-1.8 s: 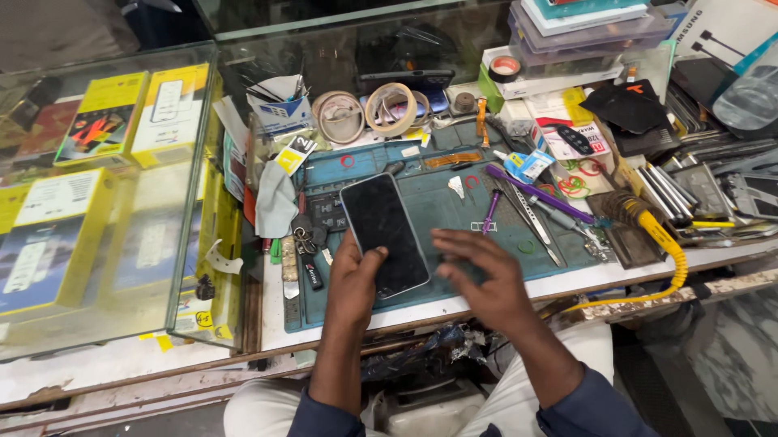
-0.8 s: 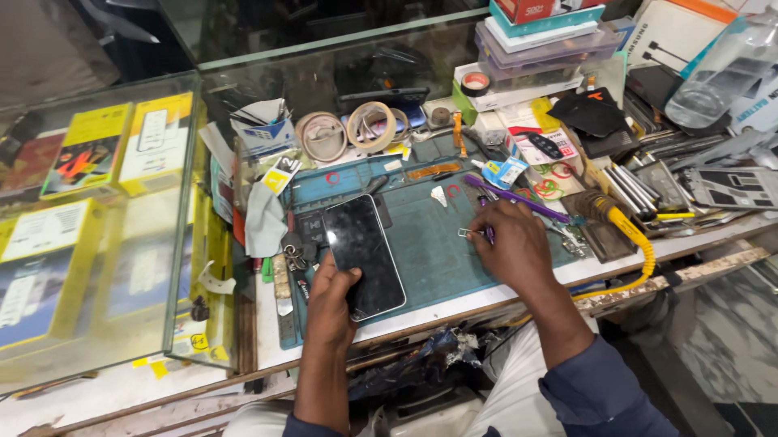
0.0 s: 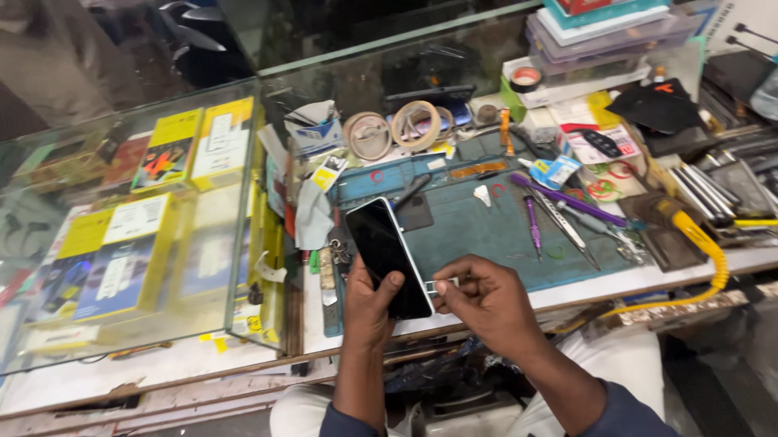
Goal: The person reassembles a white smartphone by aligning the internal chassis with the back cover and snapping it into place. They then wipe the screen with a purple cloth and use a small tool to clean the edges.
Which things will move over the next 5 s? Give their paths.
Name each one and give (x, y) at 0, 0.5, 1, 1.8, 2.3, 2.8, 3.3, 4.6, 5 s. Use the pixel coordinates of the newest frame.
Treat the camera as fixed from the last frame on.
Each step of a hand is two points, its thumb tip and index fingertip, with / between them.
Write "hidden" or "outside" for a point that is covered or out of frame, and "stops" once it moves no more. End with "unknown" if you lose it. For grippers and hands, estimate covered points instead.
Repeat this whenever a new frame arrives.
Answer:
white smartphone: (389, 259) (391, 263) (396, 263) (404, 263) (408, 263) (407, 262) (438, 277) (437, 250) (440, 251)
left hand: (400, 271)/(388, 239) (412, 275)/(393, 245) (413, 275)/(392, 246) (416, 280)/(401, 250) (417, 279)/(402, 250) (421, 276)/(403, 250) (441, 290)/(435, 262) (401, 247)/(395, 233) (400, 250)/(391, 233)
right hand: (439, 287)/(436, 280) (443, 295)/(439, 289) (460, 287)/(443, 282) (445, 295)/(437, 288) (443, 293)/(440, 295) (446, 297)/(445, 299) (469, 258)/(461, 246) (469, 262)/(465, 237) (469, 264)/(469, 240)

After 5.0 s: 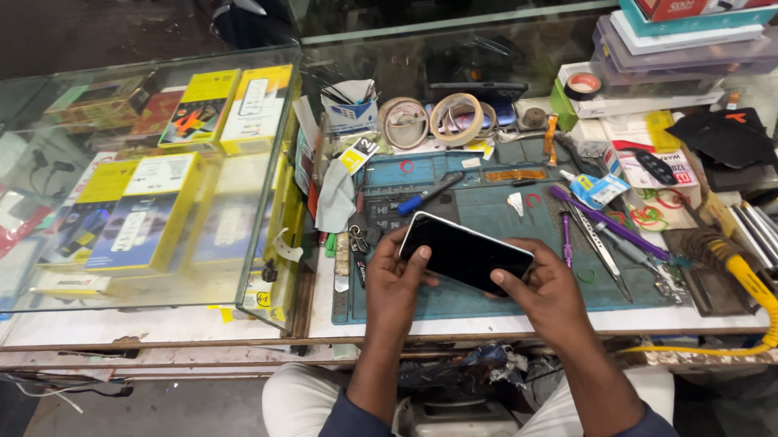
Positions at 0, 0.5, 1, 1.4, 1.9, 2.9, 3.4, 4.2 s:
white smartphone: (467, 255) (469, 258) (456, 268) (450, 266) (442, 261) stops
left hand: (426, 248)/(419, 228) (425, 248)/(417, 223) (432, 249)/(419, 218) (431, 257)/(411, 219) stops
right hand: (495, 274)/(499, 248) (494, 283)/(503, 268) (501, 301)/(493, 284) (480, 299)/(481, 279) (563, 223)/(559, 213) (547, 226)/(549, 222) (530, 211)/(531, 211) (521, 222)/(530, 221)

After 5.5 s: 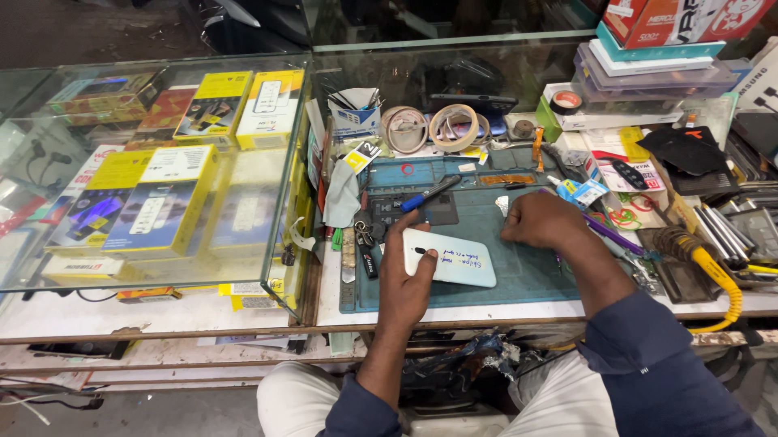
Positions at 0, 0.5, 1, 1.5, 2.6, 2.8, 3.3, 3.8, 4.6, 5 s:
white smartphone: (449, 259) (445, 257) (464, 257) (484, 262) (481, 256) stops
small thin metal blade: hidden hidden (516, 262) (539, 249) (514, 260) (508, 256) (489, 247) (489, 248) (472, 256) (467, 257)
left hand: (431, 253)/(414, 213) (427, 247)/(407, 208) (438, 247)/(425, 205) (484, 283)/(465, 255) (476, 266)/(475, 244) stops
right hand: (506, 237)/(517, 232) (513, 235)/(505, 213) (524, 270)/(525, 263) (546, 260)/(544, 251) (522, 266)/(521, 261) (513, 267)/(513, 261) (496, 259)/(494, 252) (495, 258)/(494, 251) (483, 266)/(480, 258) (480, 268)/(478, 260)

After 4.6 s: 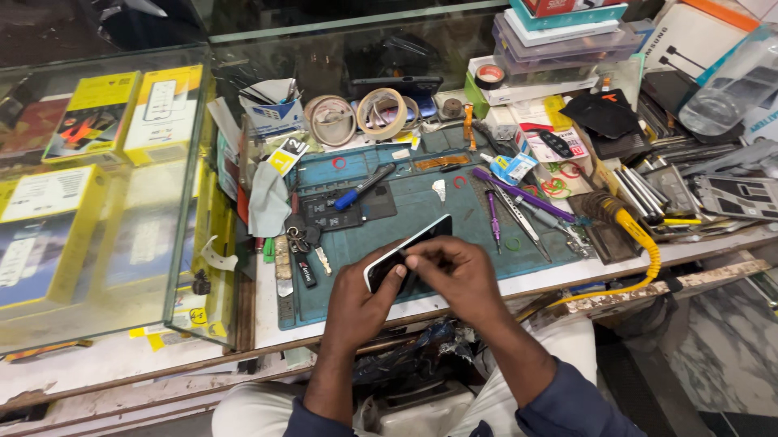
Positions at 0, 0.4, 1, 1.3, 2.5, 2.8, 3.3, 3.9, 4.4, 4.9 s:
white smartphone: (406, 254) (404, 252) (410, 255) (410, 255) (413, 255) (413, 254) (414, 255) (415, 254) (424, 240) (412, 235)
small thin metal blade: (404, 254) (398, 255) (417, 245) (412, 248) (393, 265) (382, 276) (383, 278) (429, 245) (438, 233) (426, 209)
left hand: (403, 266)/(404, 241) (400, 268)/(403, 244) (407, 267)/(408, 242) (405, 268)/(407, 245) (408, 278)/(412, 243) (403, 285)/(411, 243) (405, 284)/(408, 248) (423, 264)/(417, 240) (429, 245)/(426, 232) (416, 248)/(414, 231)
right hand: (415, 262)/(412, 254) (413, 265)/(410, 256) (426, 254)/(424, 248) (424, 259)/(422, 251) (405, 274)/(404, 266) (392, 285)/(391, 275) (391, 286)/(389, 276) (439, 259)/(441, 249) (448, 246)/(448, 238) (436, 222)/(437, 212)

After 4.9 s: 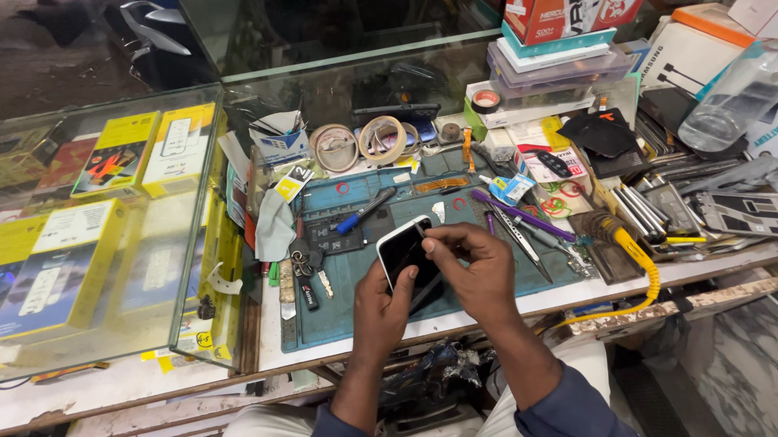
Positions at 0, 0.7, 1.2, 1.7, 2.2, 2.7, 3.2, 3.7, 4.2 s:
white smartphone: (408, 257) (411, 258) (410, 261) (414, 260) (420, 280) (422, 275) stops
small thin metal blade: (421, 232) (409, 240) (402, 246) (433, 237) (453, 243) (468, 246) (463, 245) (454, 250) (409, 274)
left hand: (413, 269)/(411, 253) (413, 274)/(412, 257) (413, 274)/(412, 257) (425, 285)/(400, 247) (421, 297)/(414, 268) (416, 293)/(406, 270) stops
right hand: (430, 244)/(431, 234) (413, 254)/(413, 245) (409, 257)/(406, 247) (442, 251)/(441, 233) (461, 255)/(459, 242) (474, 253)/(472, 243) (466, 254)/(463, 246) (459, 258)/(456, 252) (420, 282)/(418, 272)

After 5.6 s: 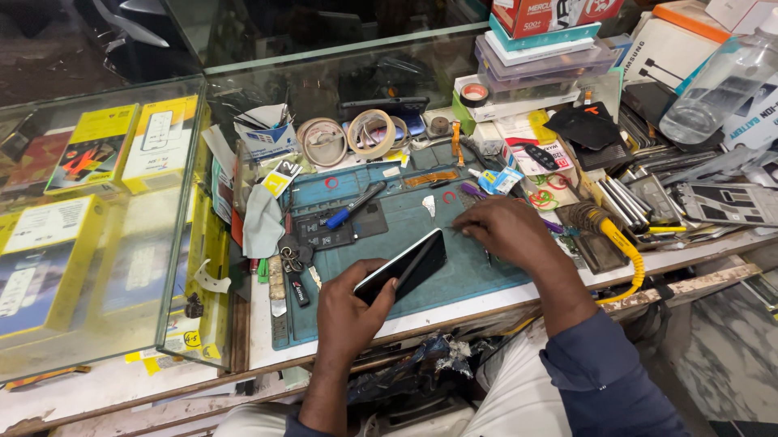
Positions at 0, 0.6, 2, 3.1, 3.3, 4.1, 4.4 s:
small thin metal blade: (453, 228) hidden hidden (439, 186) stops
small white scrap: (429, 205) (424, 205) (429, 212) (442, 127) (443, 130) (439, 126) (437, 126)
right hand: (466, 231)/(459, 223) (438, 221)/(433, 215) (440, 216)/(441, 209) (449, 126)/(448, 126) (452, 125)/(449, 127) (447, 124)/(462, 119) (450, 130)/(456, 123)

